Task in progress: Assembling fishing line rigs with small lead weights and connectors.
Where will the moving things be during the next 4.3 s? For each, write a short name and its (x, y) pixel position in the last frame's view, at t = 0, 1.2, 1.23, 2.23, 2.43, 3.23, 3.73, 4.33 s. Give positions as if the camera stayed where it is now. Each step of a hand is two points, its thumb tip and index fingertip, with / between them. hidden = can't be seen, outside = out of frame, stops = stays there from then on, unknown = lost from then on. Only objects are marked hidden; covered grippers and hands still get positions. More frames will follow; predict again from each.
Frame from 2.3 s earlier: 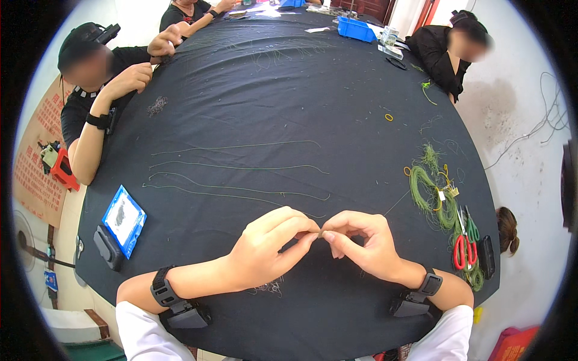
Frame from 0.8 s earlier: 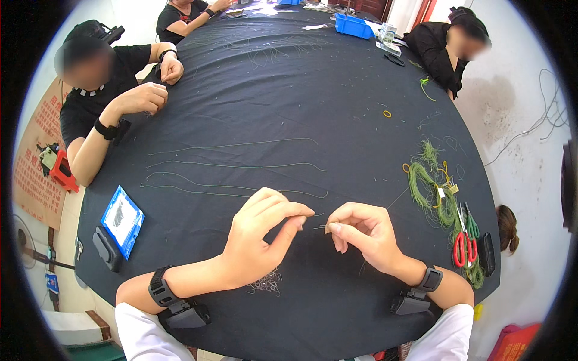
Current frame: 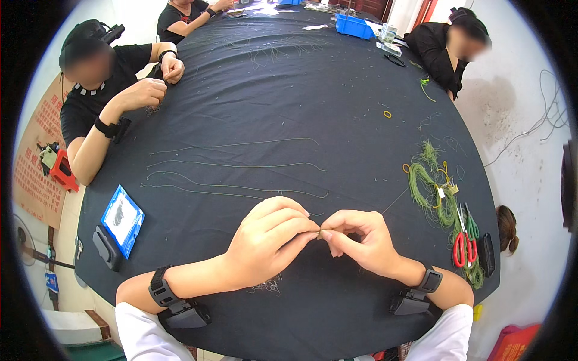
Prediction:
thin green fishing line: (321, 234) (319, 235) (319, 235) (319, 229) (318, 230) (317, 235) (311, 215) (313, 134)
left hand: (311, 236)/(312, 227) (309, 235)/(311, 228) (310, 236)/(311, 228) (306, 233)/(310, 225) (307, 233)/(311, 226) (307, 237)/(309, 231) (295, 216)/(297, 212) (189, 123)/(206, 119)
right hand: (326, 233)/(319, 234) (326, 232)/(317, 234) (326, 232)/(317, 234) (329, 229)/(323, 226) (327, 231)/(322, 228) (323, 237)/(317, 231) (330, 219)/(320, 218) (411, 164)/(403, 169)

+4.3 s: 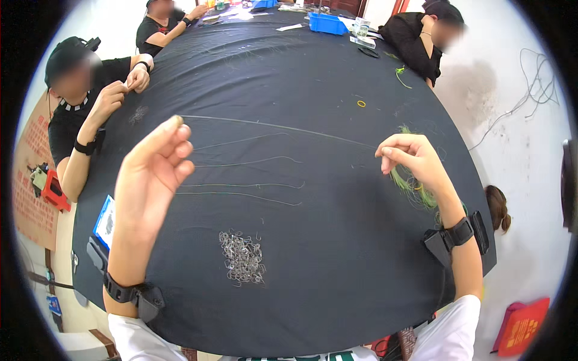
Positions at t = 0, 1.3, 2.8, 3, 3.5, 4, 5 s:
thin green fishing line: (282, 126) (295, 212) (300, 206) (301, 208) (303, 212) (297, 211) (297, 209)
left hand: (165, 127)/(180, 122) (284, 210)/(291, 212) (286, 203)/(295, 213) (285, 204)/(294, 214) (290, 212)/(297, 211) (282, 217)/(286, 211) (287, 215)/(285, 212)
right hand: (386, 148)/(379, 154) (311, 215)/(308, 205) (295, 239)/(280, 222) (292, 244)/(284, 242) (292, 250)/(289, 248) (309, 221)/(311, 203) (309, 209)/(301, 208)

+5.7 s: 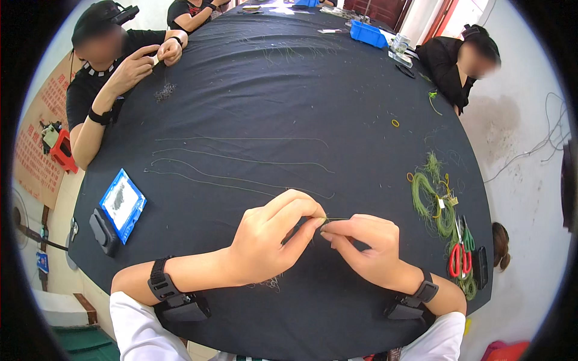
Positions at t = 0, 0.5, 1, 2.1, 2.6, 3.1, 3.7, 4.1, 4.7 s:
thin green fishing line: (325, 221) (331, 230) (332, 231) (325, 242) (333, 239) (338, 238) (332, 241) (327, 233) (335, 237)
left hand: (314, 218)/(316, 213) (313, 229)/(318, 222) (317, 237)/(322, 231) (313, 236)/(321, 229) (314, 243)/(324, 235) (322, 243)/(329, 236) (317, 238)/(325, 234) unknown
right hand: (328, 234)/(328, 227) (341, 235)/(342, 231) (341, 225)/(344, 219) (325, 251)/(327, 244) (345, 238)/(344, 231) (346, 230)/(348, 221) (344, 244)/(347, 236) (337, 249)/(337, 240) (342, 230)/(345, 221)

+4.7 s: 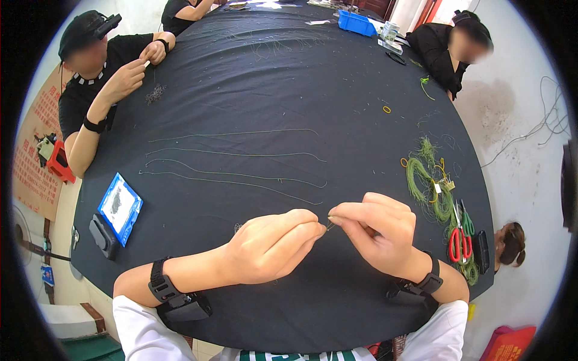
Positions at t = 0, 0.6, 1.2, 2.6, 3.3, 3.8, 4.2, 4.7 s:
thin green fishing line: (329, 226) (322, 213) (327, 222) (328, 227) (323, 232) (327, 238) (334, 234) (334, 228)
left hand: (309, 234)/(316, 225) (306, 214)/(306, 212) (313, 228)/(318, 223) (311, 229)/(318, 224) (308, 228)/(316, 222) (309, 232)/(318, 226) (317, 243)/(324, 235) (316, 238)/(324, 229)
right hand: (336, 218)/(337, 209) (333, 218)/(333, 211) (331, 218)/(325, 212) (337, 218)/(339, 210) (323, 235)/(318, 228) (335, 247)/(334, 239) (339, 219)/(341, 211) (339, 213)/(339, 208)

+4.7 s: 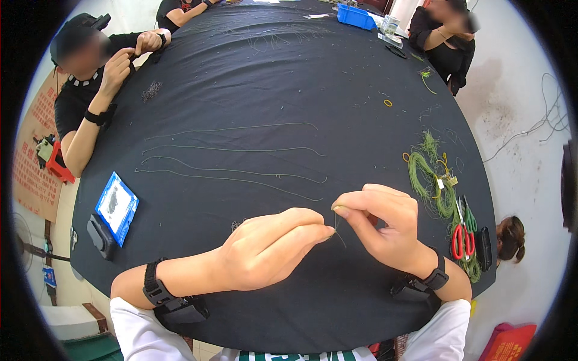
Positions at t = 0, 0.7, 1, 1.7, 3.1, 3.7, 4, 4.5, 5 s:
thin green fishing line: (335, 227) (327, 235) (320, 229) (320, 213) (315, 217) (314, 220) (313, 218) (317, 207) (317, 205)
left hand: (316, 237)/(324, 228) (312, 232)/(316, 226) (308, 224)/(314, 220) (306, 211)/(308, 207) (304, 220)/(307, 213) (306, 222)/(306, 215) (306, 221)/(307, 216) (301, 210)/(305, 207) (301, 208)/(303, 204)
right hand: (340, 211)/(340, 205) (323, 239)/(320, 224) (325, 249)/(319, 239) (331, 229)/(329, 223) (330, 217)/(325, 207) (334, 225)/(322, 213) (332, 225)/(320, 214) (330, 207)/(322, 203) (331, 201)/(322, 201)

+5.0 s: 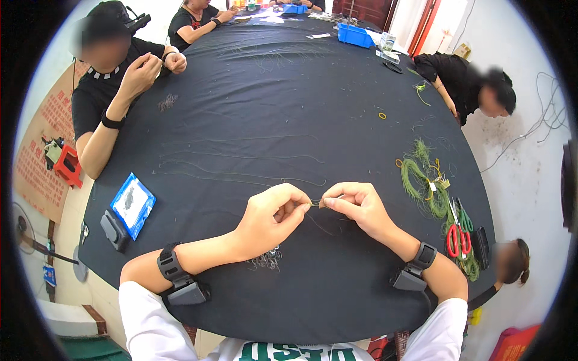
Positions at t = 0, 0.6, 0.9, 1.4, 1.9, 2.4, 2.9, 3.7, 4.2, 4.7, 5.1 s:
thin green fishing line: (316, 205) (310, 208) (311, 210) (313, 213) (314, 217) (315, 221) (315, 218) (315, 215) (310, 212) stops
left hand: (302, 208)/(304, 204) (300, 210)/(300, 207) (302, 212)/(303, 209) (304, 216)/(305, 211) (306, 219)/(308, 214) (306, 224)/(309, 218) (304, 220)/(306, 214) (304, 219)/(305, 214) (301, 209)/(305, 205) (302, 205)/(307, 202) (304, 207)/(309, 206)
right hand: (328, 201)/(321, 202) (335, 188)/(326, 177) (326, 201)/(317, 190) (320, 209)/(311, 212) (319, 216)/(314, 217) (319, 220)/(315, 221) (326, 213)/(318, 213) (328, 212)/(321, 209) (319, 221)/(316, 216) stops

